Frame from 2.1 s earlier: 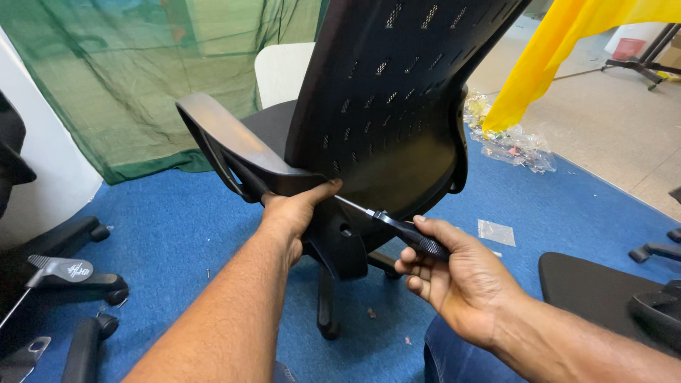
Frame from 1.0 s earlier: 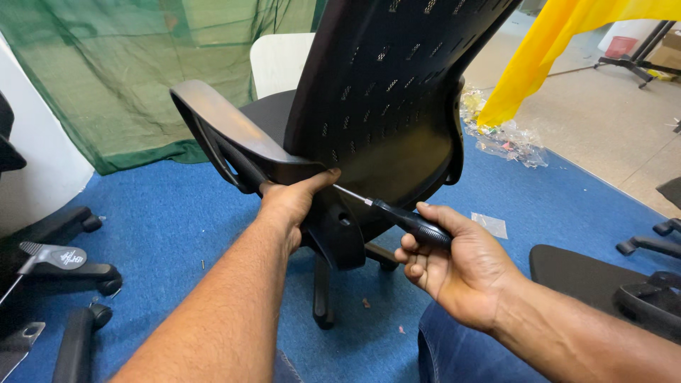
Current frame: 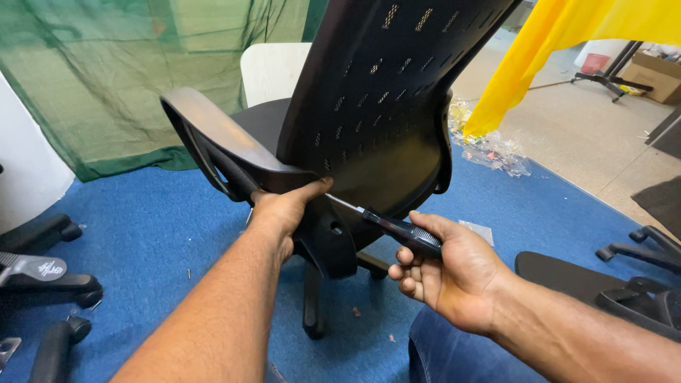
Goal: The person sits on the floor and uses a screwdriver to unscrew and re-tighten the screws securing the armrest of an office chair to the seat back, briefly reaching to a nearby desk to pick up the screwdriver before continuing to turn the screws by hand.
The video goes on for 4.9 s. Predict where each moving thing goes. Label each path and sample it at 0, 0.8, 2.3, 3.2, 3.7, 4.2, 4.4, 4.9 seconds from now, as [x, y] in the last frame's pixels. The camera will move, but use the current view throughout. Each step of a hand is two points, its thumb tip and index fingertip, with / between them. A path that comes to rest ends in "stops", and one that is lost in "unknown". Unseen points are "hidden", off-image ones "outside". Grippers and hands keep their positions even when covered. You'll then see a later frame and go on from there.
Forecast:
black-handled screwdriver: [389, 224] [392, 219] [392, 214] [391, 216] [389, 217] [390, 217] [390, 215] [392, 207]
right hand: [413, 213]/[405, 235] [429, 196]/[396, 217] [421, 194]/[403, 213] [414, 201]/[408, 224] [413, 207]/[411, 222] [412, 205]/[407, 225] [411, 206]/[403, 219] [414, 196]/[399, 202]

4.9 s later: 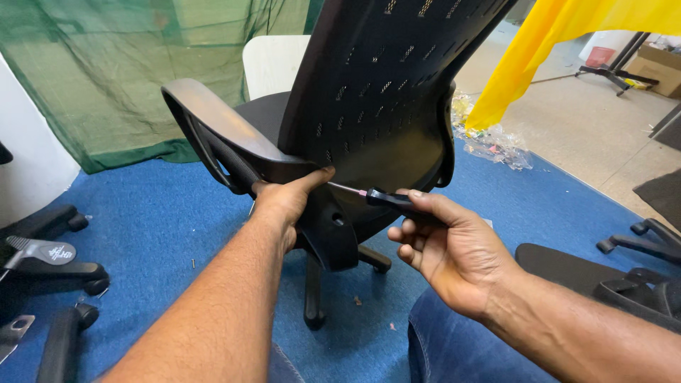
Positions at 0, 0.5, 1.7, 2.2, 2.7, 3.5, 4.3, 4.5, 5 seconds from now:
black-handled screwdriver: [394, 201] [390, 209] [387, 218] [390, 215] stops
right hand: [416, 190]/[400, 196] [417, 198]/[408, 212] [412, 203]/[391, 226] [429, 194]/[400, 226] [416, 195]/[402, 215] [417, 201]/[408, 225] [433, 186]/[398, 209] [424, 202]/[412, 225] [422, 195]/[415, 221]

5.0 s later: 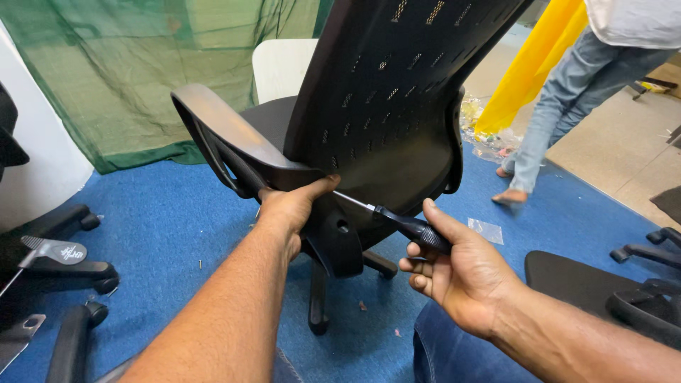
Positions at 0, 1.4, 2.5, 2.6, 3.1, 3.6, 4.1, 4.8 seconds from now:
black-handled screwdriver: [400, 221] [396, 224] [379, 232] [373, 234] [319, 254] [277, 279] [172, 326] [102, 374]
black office chair with perforated back: [355, 136] [357, 137] [341, 147] [333, 149] [272, 166] [218, 183] [84, 221] outside
left hand: [337, 178]/[283, 186] [338, 179]/[295, 186] [316, 187]/[283, 192] [307, 190]/[276, 194] [243, 219]/[230, 216] [167, 250]/[161, 229] [31, 300]/[5, 287] outside
right hand: [429, 205]/[422, 231] [426, 212]/[417, 232] [405, 220]/[401, 241] [399, 221]/[392, 241] [346, 231]/[334, 255] [312, 261]/[289, 281] [206, 291]/[203, 339] [131, 331]/outside

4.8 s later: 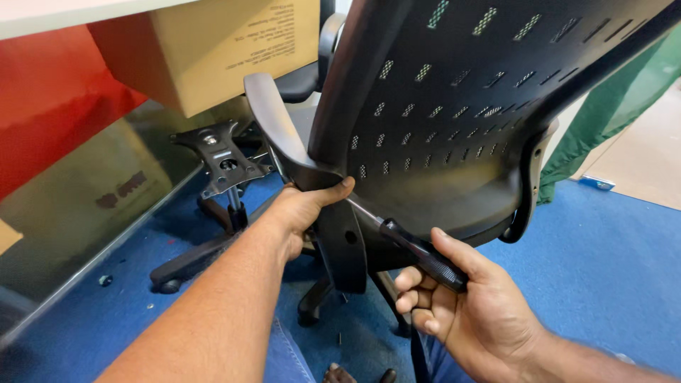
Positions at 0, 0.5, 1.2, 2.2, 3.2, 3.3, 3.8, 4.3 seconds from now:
black-handled screwdriver: [409, 243] [412, 234] [408, 248] [411, 264] [424, 259] [421, 257] [431, 269] [431, 260]
black office chair with perforated back: [389, 147] [391, 145] [388, 148] [403, 148] [405, 150] [404, 149] [410, 147] [410, 147]
left hand: [353, 183]/[341, 182] [355, 180]/[346, 181] [341, 191]/[348, 194] [365, 201]/[340, 178] [378, 188]/[341, 184] [375, 191]/[337, 187] [382, 188]/[356, 184] [385, 185]/[358, 180]
right hand: [439, 230]/[407, 255] [433, 228]/[405, 228] [434, 244]/[399, 252] [410, 286]/[413, 258] [436, 242]/[408, 256] [432, 247]/[413, 256] [444, 259]/[415, 253] [451, 249]/[428, 257]

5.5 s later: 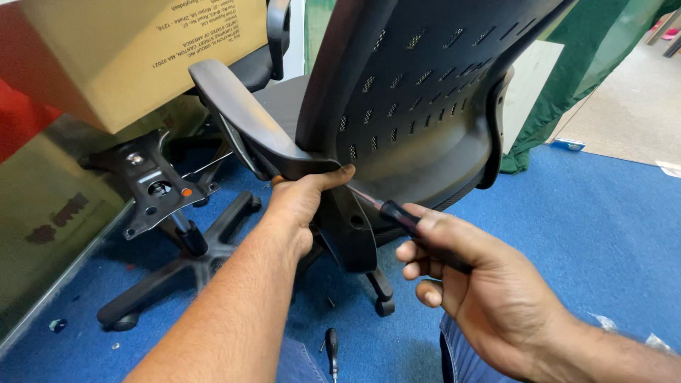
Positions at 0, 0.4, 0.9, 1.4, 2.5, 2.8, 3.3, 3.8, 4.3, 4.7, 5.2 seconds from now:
black-handled screwdriver: [413, 222] [410, 225] [411, 229] [417, 221] [406, 235] [399, 248] [394, 250] [396, 251] [396, 251] [406, 245] [422, 245]
black office chair with perforated back: [375, 122] [372, 122] [373, 123] [374, 123] [364, 124] [355, 128] [354, 133] [353, 133] [355, 132] [364, 126] [375, 124]
left hand: [353, 168]/[325, 170] [352, 168]/[316, 170] [351, 170]/[316, 171] [352, 170]/[315, 174] [344, 175]/[322, 174] [337, 181]/[321, 178] [330, 188]/[309, 184] [332, 186]/[297, 188] [332, 186]/[311, 187] [341, 180]/[314, 180] [345, 185]/[336, 179]
right hand: [437, 223]/[409, 222] [442, 210]/[410, 234] [444, 216]/[409, 240] [470, 197]/[417, 218] [440, 229]/[409, 233] [426, 243]/[397, 244] [422, 246]/[396, 247] [422, 246]/[399, 246] [422, 246]/[399, 247] [435, 235]/[402, 290] [442, 244]/[418, 236]

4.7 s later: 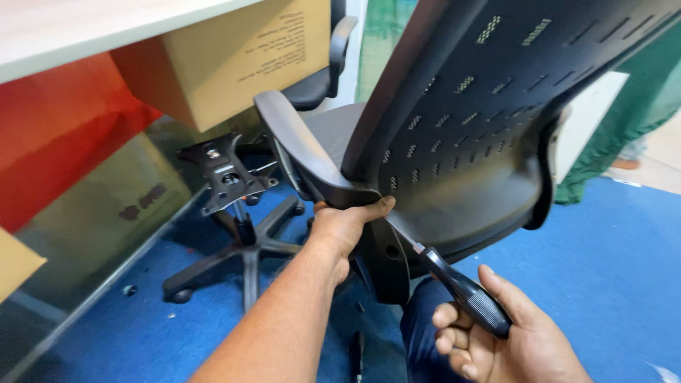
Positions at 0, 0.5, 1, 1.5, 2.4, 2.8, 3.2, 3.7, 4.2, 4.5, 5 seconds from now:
black-handled screwdriver: [448, 274] [465, 277] [454, 284] [452, 279] [463, 269] [464, 268] [458, 278] [463, 273] [473, 270] [484, 260] [471, 272]
black office chair with perforated back: [419, 156] [430, 155] [425, 154] [420, 157] [426, 156] [427, 155] [429, 155] [429, 152] stops
left hand: [392, 203]/[365, 200] [395, 208]/[385, 202] [396, 204]/[372, 197] [402, 205]/[375, 198] [409, 203]/[361, 200] [410, 200]/[378, 198] [412, 200]/[384, 198] [413, 197]/[384, 199] [414, 198]/[381, 199] [415, 198]/[380, 201] [413, 198]/[377, 196]
right hand: [480, 270]/[440, 318] [486, 279]/[461, 268] [475, 283]/[450, 288] [477, 273]/[454, 276] [499, 262]/[465, 280] [495, 265]/[470, 269] [477, 284]/[465, 282] [490, 275]/[461, 271] [496, 261]/[465, 263] [537, 258]/[472, 268] [516, 265]/[474, 286]

